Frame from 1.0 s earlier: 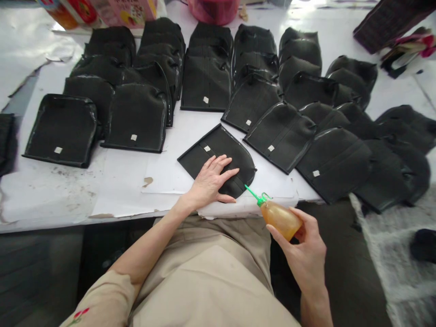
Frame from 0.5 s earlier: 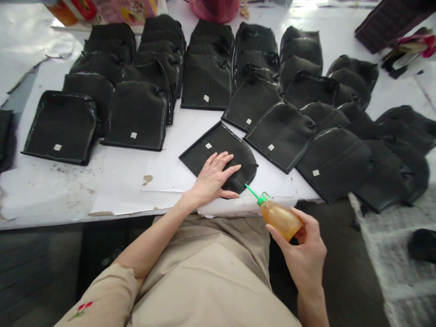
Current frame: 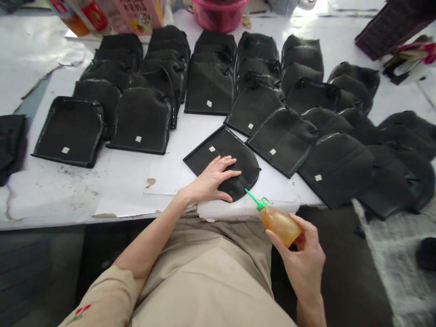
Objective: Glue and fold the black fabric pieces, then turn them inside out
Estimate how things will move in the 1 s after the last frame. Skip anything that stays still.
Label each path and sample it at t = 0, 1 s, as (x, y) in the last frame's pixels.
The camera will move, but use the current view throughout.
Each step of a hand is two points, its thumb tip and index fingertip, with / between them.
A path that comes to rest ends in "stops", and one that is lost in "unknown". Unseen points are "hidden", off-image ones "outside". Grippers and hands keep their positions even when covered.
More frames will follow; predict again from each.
glue bottle with green nozzle: (279, 224) (266, 232)
right hand: (270, 230)/(289, 216) (258, 240)/(275, 222)

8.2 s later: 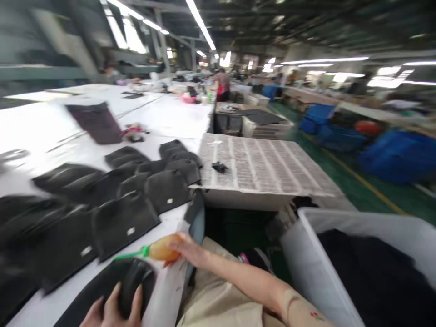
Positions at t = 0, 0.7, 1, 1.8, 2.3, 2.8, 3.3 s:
glue bottle with green nozzle: (162, 249) (178, 240) (183, 240) (177, 252) (175, 256) (175, 270) (174, 292)
black fabric piece with white sticker: (109, 295) (101, 321) (105, 321) (104, 321) (104, 320) (107, 316) (108, 315)
left hand: (136, 285)/(131, 273) (134, 283)/(109, 290) (143, 277)/(110, 289) (142, 285)/(111, 288) (136, 287)/(111, 288) stops
right hand: (169, 243)/(167, 241) (177, 241)/(180, 231) (183, 249)/(185, 229) (179, 262)/(174, 241) (179, 266)/(173, 245) (179, 282)/(171, 258) (180, 306)/(167, 280)

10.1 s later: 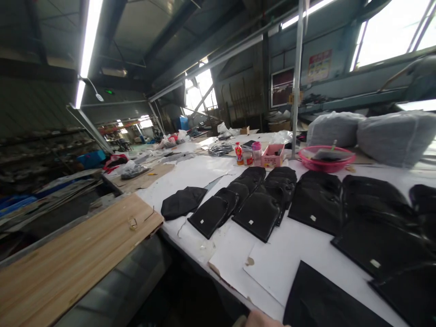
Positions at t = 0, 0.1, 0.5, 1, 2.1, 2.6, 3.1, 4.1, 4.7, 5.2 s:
black fabric piece with white sticker: hidden hidden outside outside outside outside (323, 302) (316, 302) stops

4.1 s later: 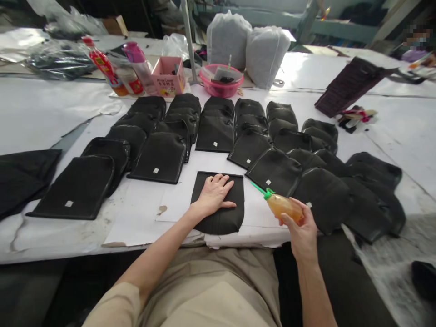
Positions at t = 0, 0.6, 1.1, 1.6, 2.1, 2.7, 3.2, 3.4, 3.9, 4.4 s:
glue bottle with green nozzle: (283, 208) (268, 192) (265, 190) (264, 190) (267, 199) (269, 210) (272, 225) (273, 230) (273, 235) (274, 244)
left hand: (234, 204)/(233, 184) (235, 204)/(233, 183) (235, 204)/(233, 183) (235, 204)/(233, 183) (235, 204)/(233, 183) (234, 204)/(232, 183) (234, 205)/(233, 183) (234, 203)/(232, 183) (236, 228)/(237, 225) (233, 225)/(233, 225)
right hand: (281, 212)/(291, 200) (260, 197)/(276, 185) (258, 195)/(271, 181) (258, 194)/(269, 182) (260, 204)/(272, 190) (262, 216)/(275, 201) (267, 230)/(279, 214) (267, 237)/(281, 220) (267, 242)/(283, 226) (267, 252)/(283, 234)

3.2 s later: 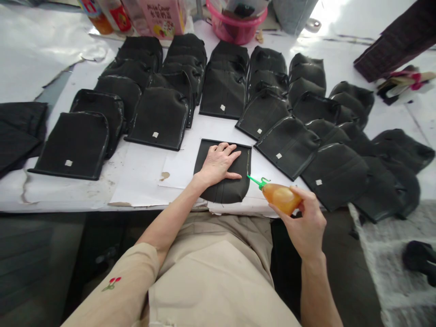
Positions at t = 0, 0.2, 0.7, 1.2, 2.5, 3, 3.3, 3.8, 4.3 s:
glue bottle with green nozzle: (280, 198) (280, 203) (279, 208) (278, 215) (274, 220) (298, 221) (283, 219) (280, 223) (278, 217)
left hand: (239, 176)/(240, 154) (239, 175)/(240, 153) (240, 198)/(241, 195) (238, 196)/(237, 195) (236, 194)/(236, 195) (245, 184)/(244, 181) (246, 183)/(245, 180) (245, 182)/(245, 180) (241, 187)/(246, 180)
right hand: (274, 202)/(290, 189) (272, 209)/(291, 194) (271, 214)/(291, 200) (270, 222)/(291, 207) (268, 229)/(284, 211) (294, 224)/(309, 214) (275, 225)/(297, 213) (270, 229)/(293, 218) (267, 223)/(291, 214)

